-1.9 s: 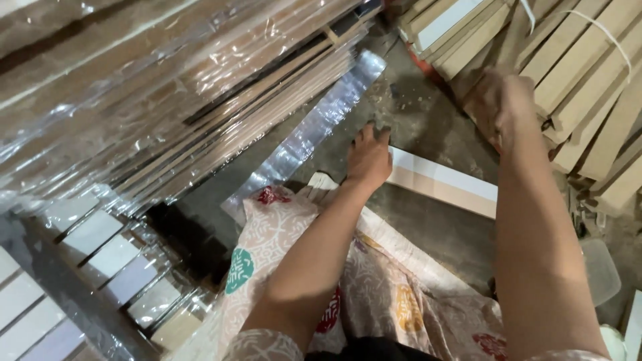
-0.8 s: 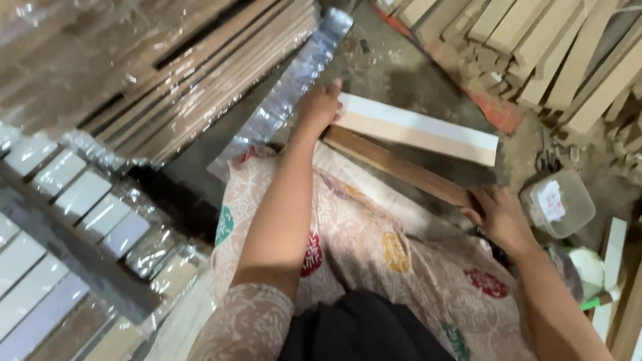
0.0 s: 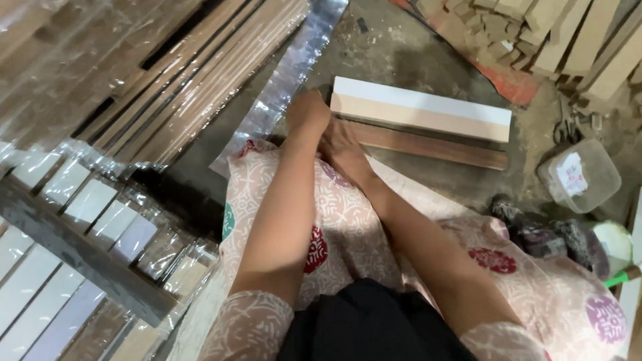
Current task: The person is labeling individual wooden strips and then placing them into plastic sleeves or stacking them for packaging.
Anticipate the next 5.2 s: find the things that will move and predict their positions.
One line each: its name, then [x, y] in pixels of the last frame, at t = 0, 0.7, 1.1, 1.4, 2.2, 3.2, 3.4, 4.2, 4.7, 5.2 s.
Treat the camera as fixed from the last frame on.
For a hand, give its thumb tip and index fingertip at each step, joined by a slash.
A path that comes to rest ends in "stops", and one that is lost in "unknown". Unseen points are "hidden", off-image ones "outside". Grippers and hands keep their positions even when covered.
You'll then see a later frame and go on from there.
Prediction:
light tan wooden strip: hidden hidden hidden hidden hidden outside outside [444, 152] [409, 159] [421, 164]
left hand: [317, 102]/[319, 111] [327, 114]/[324, 115] [323, 111]/[321, 117] [325, 108]/[324, 116] [336, 81]/[331, 80] [346, 83]/[338, 82] [346, 83]/[339, 82] [321, 72]/[327, 71] [319, 145]/[316, 145] [321, 135]/[317, 139]
right hand: [316, 153]/[320, 129] [504, 163]/[510, 158] [494, 148]/[505, 146] [509, 147]/[510, 148] outside outside outside [518, 200]/[505, 178] [467, 178]/[481, 158] [331, 170]/[320, 150]

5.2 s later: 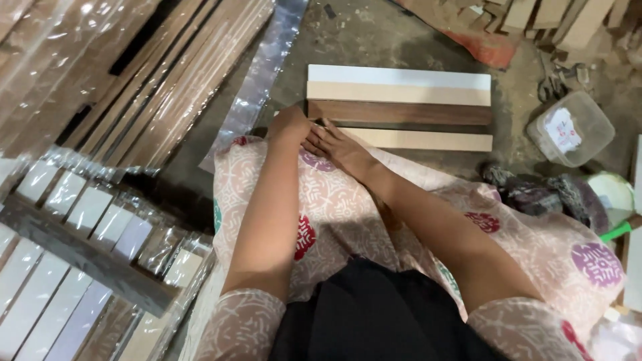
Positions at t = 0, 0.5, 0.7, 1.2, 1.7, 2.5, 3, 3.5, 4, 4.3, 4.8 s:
dark brown wooden strip: [399, 113] [399, 113] [399, 113] [399, 113] [402, 100] stops
light tan wooden strip: [403, 140] [399, 137] [398, 131] [401, 125] stops
white printed paper label: hidden hidden hidden hidden hidden hidden hidden [591, 120] [552, 108] [507, 150] [491, 157]
left hand: [302, 125]/[300, 130] [307, 119]/[304, 127] [308, 119]/[304, 127] [307, 114]/[303, 120] [306, 112]/[301, 116] [320, 97]/[320, 91] [319, 97]/[322, 91] [320, 98]/[323, 94] [480, 170]/[477, 147] [499, 164]/[504, 152] [495, 161]/[486, 153]
right hand: [316, 158]/[303, 140] [496, 159]/[504, 141] [491, 141]/[489, 135] [486, 136]/[493, 120] [485, 136]/[498, 114] [567, 123]/[575, 129] [555, 123]/[563, 124] [588, 121]/[595, 134] [565, 104]/[565, 113] [520, 145]/[519, 140] [508, 157]/[505, 148]

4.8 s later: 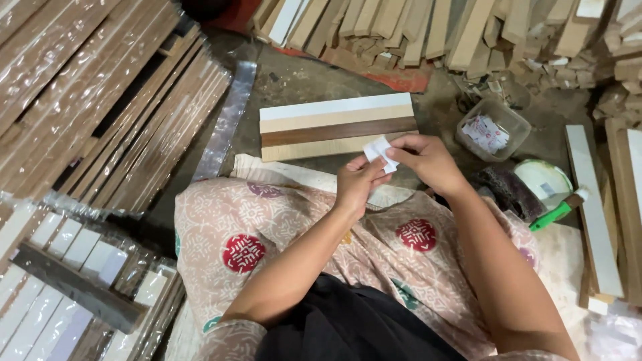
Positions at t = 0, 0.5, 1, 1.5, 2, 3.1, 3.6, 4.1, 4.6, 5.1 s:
green-handled glue brush: [558, 211] [558, 211] [558, 211] [558, 211] [551, 219] [583, 201] [577, 185] [428, 130] [366, 128] [368, 137]
white printed paper label: [380, 153] [380, 157] [365, 159] [371, 173] [372, 202] [365, 202] [358, 198] [308, 155] [315, 147] [307, 142]
left hand: [385, 156]/[384, 153] [383, 156]/[380, 160] [367, 153]/[374, 157] [374, 169]/[377, 169] [377, 206]/[383, 200] [371, 205]/[375, 201] [365, 201]/[369, 194] [320, 155]/[319, 148] [316, 133]/[327, 141] [313, 129]/[321, 135]
right hand: [385, 149]/[386, 144] [394, 143]/[392, 140] [371, 168]/[376, 150] [374, 197]/[362, 139] [554, 235]/[547, 195] [587, 198]/[590, 195] [562, 189]/[566, 183] [452, 117]/[462, 114] [379, 114]/[379, 111] [376, 122]/[376, 119]

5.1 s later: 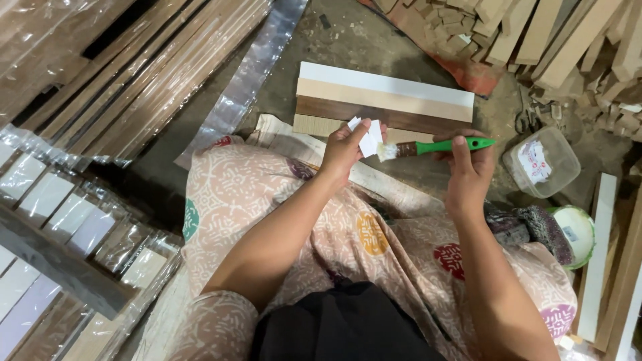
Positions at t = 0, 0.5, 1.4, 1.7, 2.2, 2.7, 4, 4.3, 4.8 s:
green-handled glue brush: [436, 147] [437, 169] [356, 84] [350, 78] [338, 65] [348, 63] [393, 91] [393, 107] [352, 140]
white printed paper label: [371, 138] [355, 152] [334, 72] [332, 79] [330, 83] [327, 82] stops
white printed paper label: hidden hidden hidden hidden hidden hidden [357, 100] [342, 88] [346, 95]
white printed paper label: [358, 128] [327, 131] hidden hidden hidden hidden [346, 97] [334, 87] hidden
left hand: [373, 118]/[375, 124] [342, 129]/[356, 134] [255, 68]/[267, 58] [341, 113]/[339, 99] [330, 107]/[322, 83] [330, 103]/[314, 80] [348, 79]/[350, 83] [335, 70]/[346, 71] [326, 77]/[349, 72]
right hand: [461, 138]/[460, 133] [433, 148]/[425, 145] [352, 69]/[357, 76] [346, 71]/[355, 79] [343, 77]/[358, 81] [351, 76]/[363, 77] [431, 93]/[420, 91] [433, 103]/[422, 103] [359, 92]/[374, 116]

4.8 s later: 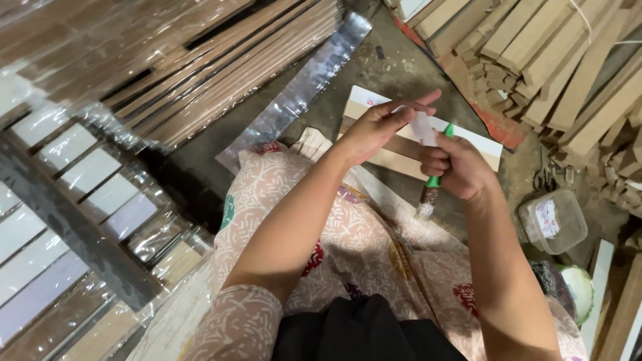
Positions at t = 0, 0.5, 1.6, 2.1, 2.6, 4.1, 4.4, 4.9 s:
green-handled glue brush: [435, 174] [432, 177] [421, 148] [408, 116] [408, 118] [455, 132] [464, 134] [450, 138]
white printed paper label: [423, 128] [421, 130] [385, 119] [383, 123] [380, 121] hidden hidden hidden
left hand: [415, 110]/[435, 110] [414, 108]/[431, 111] [371, 132]/[373, 120] [365, 146]/[369, 117] [372, 144]/[365, 117] [402, 117]/[398, 114] [402, 118]/[399, 113] [400, 106]/[398, 105]
right hand: [433, 128]/[442, 152] [429, 134]/[415, 144] [393, 121]/[401, 125] [390, 126]/[401, 129] [393, 125]/[407, 124] [489, 140]/[476, 131] [500, 151]/[489, 138] [486, 147]/[469, 139]

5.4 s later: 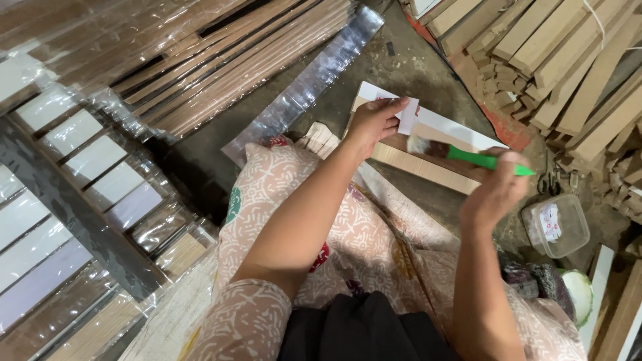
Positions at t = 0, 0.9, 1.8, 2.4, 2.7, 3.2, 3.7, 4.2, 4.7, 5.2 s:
green-handled glue brush: [468, 157] [414, 125] [407, 132] [485, 162] [488, 174] [471, 170] [467, 182] [436, 178] [415, 149] [393, 144]
white printed paper label: [408, 115] [387, 124] [377, 132] hidden hidden hidden hidden [374, 130] stops
white printed paper label: hidden hidden [338, 163] [407, 147] [421, 146] [421, 149] [416, 136] [437, 126] [382, 150] [374, 150]
left hand: [410, 99]/[404, 101] [368, 118]/[369, 103] [366, 155]/[365, 129] [411, 136]/[405, 132] [424, 131]/[421, 128] [420, 129]/[419, 129] [418, 117]/[420, 120] [447, 136]/[452, 128] [355, 113]/[354, 74] [344, 127]/[360, 90]
right hand: [510, 154]/[490, 153] [406, 130]/[406, 126] [383, 134]/[392, 135] [508, 165]/[497, 158] [526, 190]/[511, 181] [499, 182]/[486, 174] [499, 183]/[481, 183] [456, 132]/[440, 141] [397, 148]/[411, 158] [383, 146]/[392, 152]

